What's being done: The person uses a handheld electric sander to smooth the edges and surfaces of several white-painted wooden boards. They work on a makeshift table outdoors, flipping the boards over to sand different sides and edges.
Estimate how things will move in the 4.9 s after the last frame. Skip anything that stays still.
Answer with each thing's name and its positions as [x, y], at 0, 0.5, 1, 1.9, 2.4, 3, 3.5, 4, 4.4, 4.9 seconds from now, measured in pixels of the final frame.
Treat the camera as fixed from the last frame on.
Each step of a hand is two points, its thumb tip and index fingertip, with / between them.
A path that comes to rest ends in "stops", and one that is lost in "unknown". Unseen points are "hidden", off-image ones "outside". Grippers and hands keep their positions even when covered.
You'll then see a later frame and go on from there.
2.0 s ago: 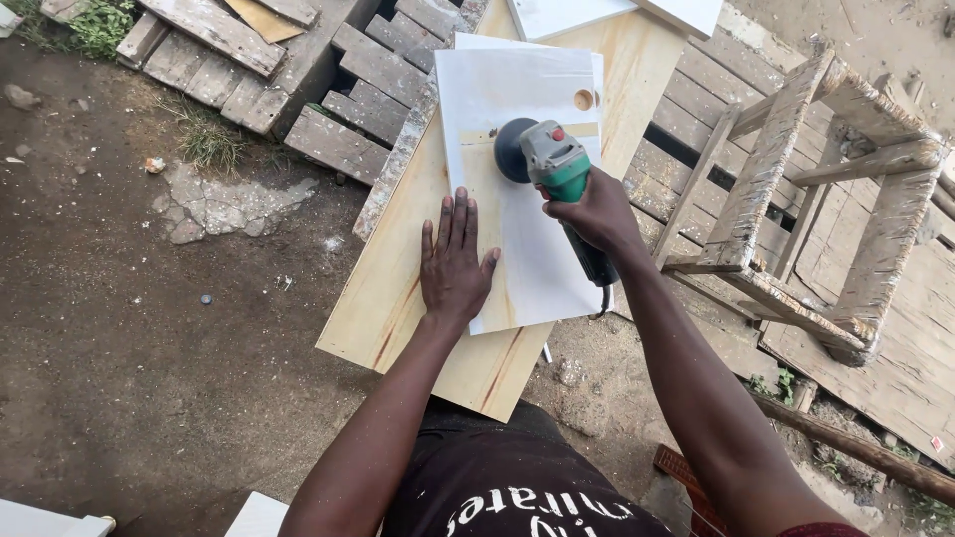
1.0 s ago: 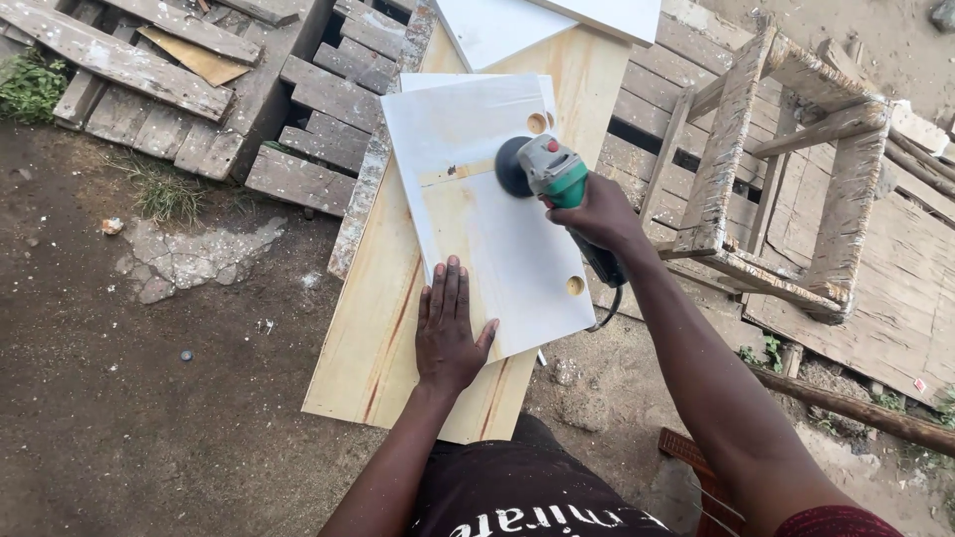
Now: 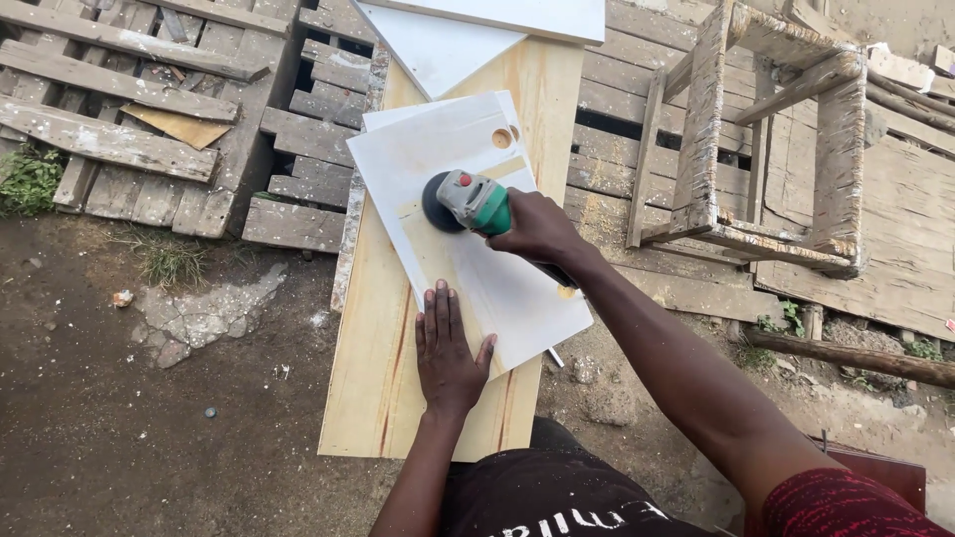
green and grey corded electric sander: [486, 209] [578, 178] [804, 245] [608, 160] [544, 183] [448, 215] [491, 202] [488, 197] [417, 235] [535, 173]
left hand: [494, 334]/[453, 291] [494, 336]/[454, 291] [496, 332]/[454, 293] [557, 417]/[549, 435] [498, 356]/[490, 334] [498, 375]/[488, 334] [489, 373]/[487, 327] [497, 383]/[486, 328] [497, 388]/[485, 330] [515, 393]/[487, 331]
right hand: [487, 243]/[500, 214] [568, 216]/[579, 196] [776, 276]/[785, 266] [577, 197]/[580, 186] [530, 221]/[539, 209] [447, 254]/[460, 228] [488, 241]/[495, 220] [483, 238]/[492, 223] [428, 272]/[431, 245] [519, 212]/[524, 206]

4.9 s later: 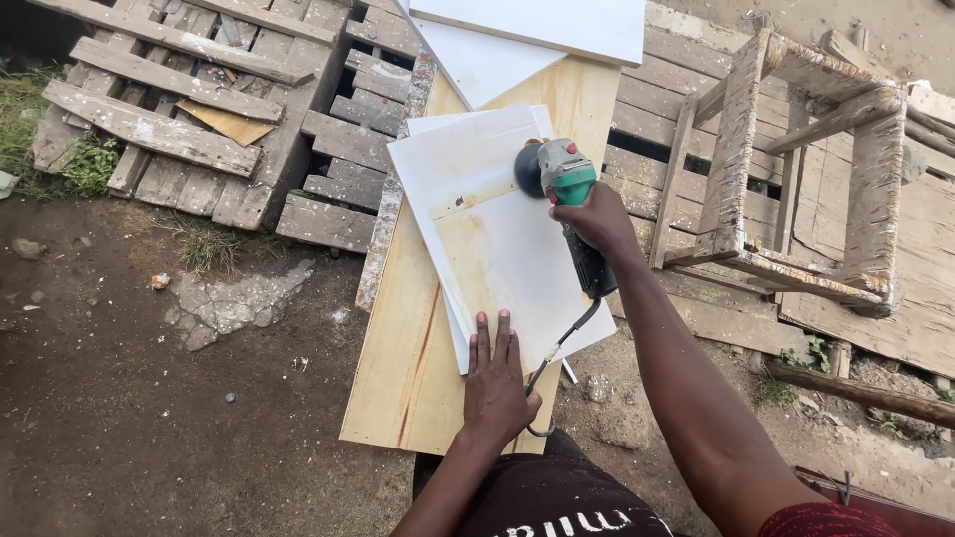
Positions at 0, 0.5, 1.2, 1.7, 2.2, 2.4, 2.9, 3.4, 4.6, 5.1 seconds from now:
green and grey corded electric sander: [571, 180] [452, 230] [452, 221] [445, 211] [482, 233] [534, 215] [521, 213] [499, 215] [543, 199] [513, 211]
left hand: [536, 394]/[514, 331] [522, 394]/[511, 335] [527, 392]/[511, 333] [524, 386]/[500, 329] [523, 390]/[497, 328] [533, 390]/[501, 329] [532, 388]/[501, 326] [538, 380]/[500, 318] [554, 369]/[515, 321] [538, 382]/[516, 322]
right hand: [554, 216]/[559, 211] [459, 267]/[468, 239] [453, 256]/[465, 229] [451, 249]/[463, 222] [485, 267]/[504, 243] [520, 252]/[542, 232] [509, 252]/[524, 236] [495, 253]/[507, 232] [533, 233]/[550, 219] [508, 247]/[525, 229]

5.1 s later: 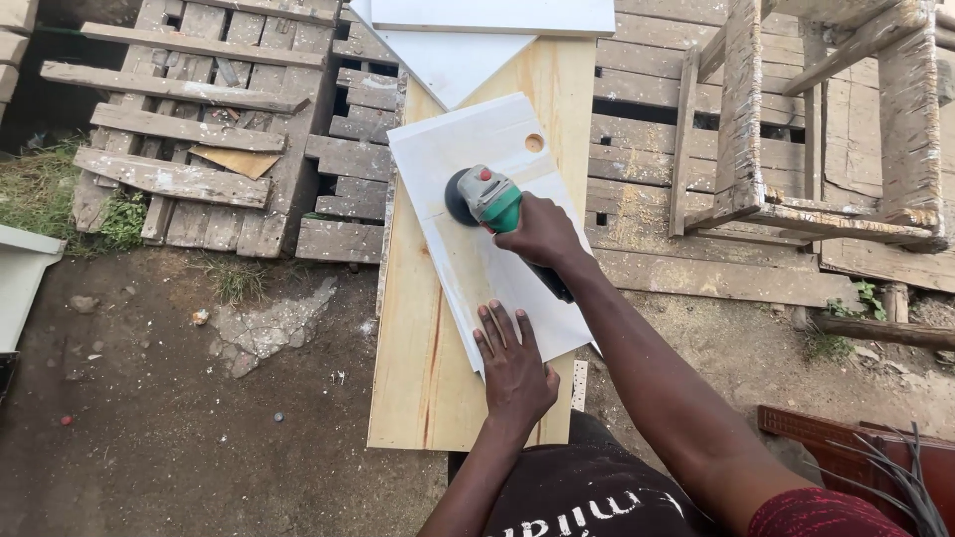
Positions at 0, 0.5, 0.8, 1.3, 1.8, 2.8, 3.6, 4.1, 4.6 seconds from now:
green and grey corded electric sander: [498, 204] [525, 208] [590, 187] [482, 259] [617, 275] outside [838, 325] [838, 318] [786, 317]
white board with hinge holes and bare patches: [497, 233] [498, 235] [504, 240] [503, 240] [500, 236] [499, 236] [550, 223] [501, 247] [478, 275]
left hand: [549, 370]/[519, 314] [544, 369]/[519, 316] [537, 373]/[515, 318] [515, 379]/[460, 341] [518, 389]/[480, 349] [655, 365]/[649, 320] [614, 315]/[624, 270] [401, 348]/[373, 341] [403, 406]/[362, 428]
right hand: [498, 241]/[514, 220] [522, 244]/[540, 222] [576, 227]/[591, 208] [484, 293]/[502, 262] [601, 315]/[604, 295] outside [813, 334]/[809, 316] [806, 331]/[801, 316] [751, 340]/[750, 325]

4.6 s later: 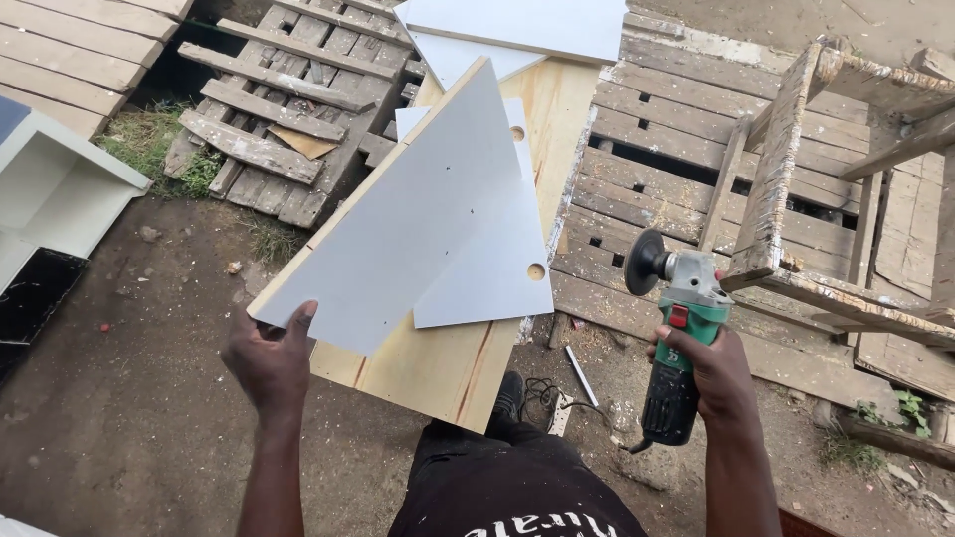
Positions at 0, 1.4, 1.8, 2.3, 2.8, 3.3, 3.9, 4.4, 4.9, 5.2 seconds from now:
green and grey corded electric sander: [689, 318] [447, 351] [437, 354] [558, 219] [445, 346] [509, 267] [458, 330] [457, 320] [552, 224] [500, 310]
white board with hinge holes and bare patches: [410, 216] [420, 245] [434, 242] [438, 254] [427, 229] [431, 233] [431, 230] [434, 225] [434, 242] [444, 248]
left hand: [311, 304]/[274, 314] [368, 342]/[388, 289] [372, 347]/[397, 293] [382, 349]/[409, 294] [376, 336]/[391, 291] [370, 346]/[392, 293] [370, 344]/[393, 289] [374, 339]/[394, 287] [380, 342]/[400, 292] [383, 350]/[408, 301]
right hand: [649, 332]/[659, 324] [434, 401]/[444, 367] [418, 401]/[432, 356] [528, 272]/[550, 243] [427, 402]/[441, 355] [489, 333]/[513, 290] [444, 385]/[461, 345] [439, 374]/[460, 335] [533, 285]/[553, 252] [479, 367]/[499, 328]

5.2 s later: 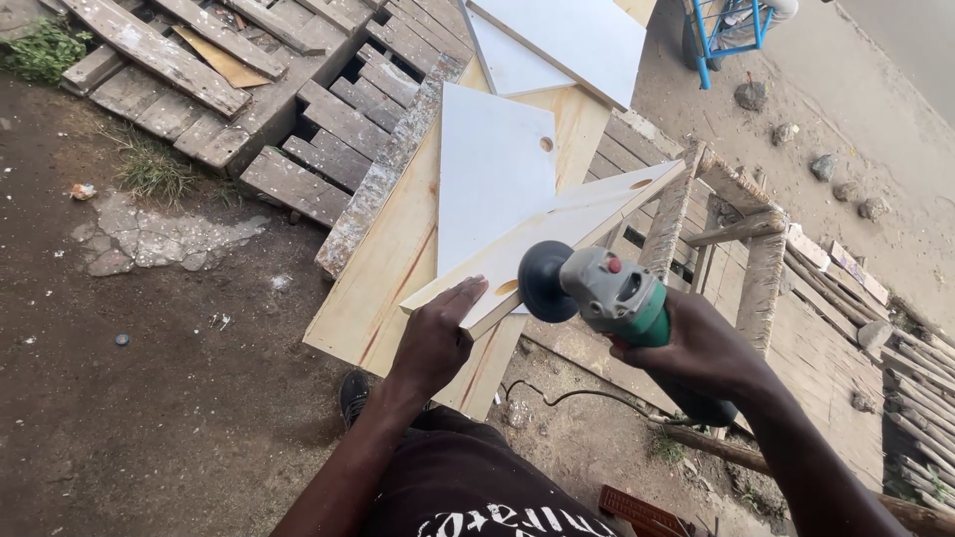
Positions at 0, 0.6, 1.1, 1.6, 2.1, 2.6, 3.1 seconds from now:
green and grey corded electric sander: [634, 307] [642, 322] [713, 259] [776, 216] [731, 229] [664, 212] [534, 311]
white board with hinge holes and bare patches: [545, 239] [553, 255] [560, 253] [560, 250] [542, 230] [527, 233] [536, 218]
left hand: [453, 328]/[489, 282] [456, 335]/[494, 293] [453, 332]/[498, 288] [483, 335]/[491, 290] [453, 316]/[444, 282] [446, 314]/[447, 280] [431, 311]/[437, 292]
right hand: [611, 355]/[620, 322] [623, 368]/[633, 331] [689, 301]/[697, 280] [741, 251]/[745, 234] [698, 249]/[703, 241] [638, 249]/[643, 227] [520, 358]/[527, 312]

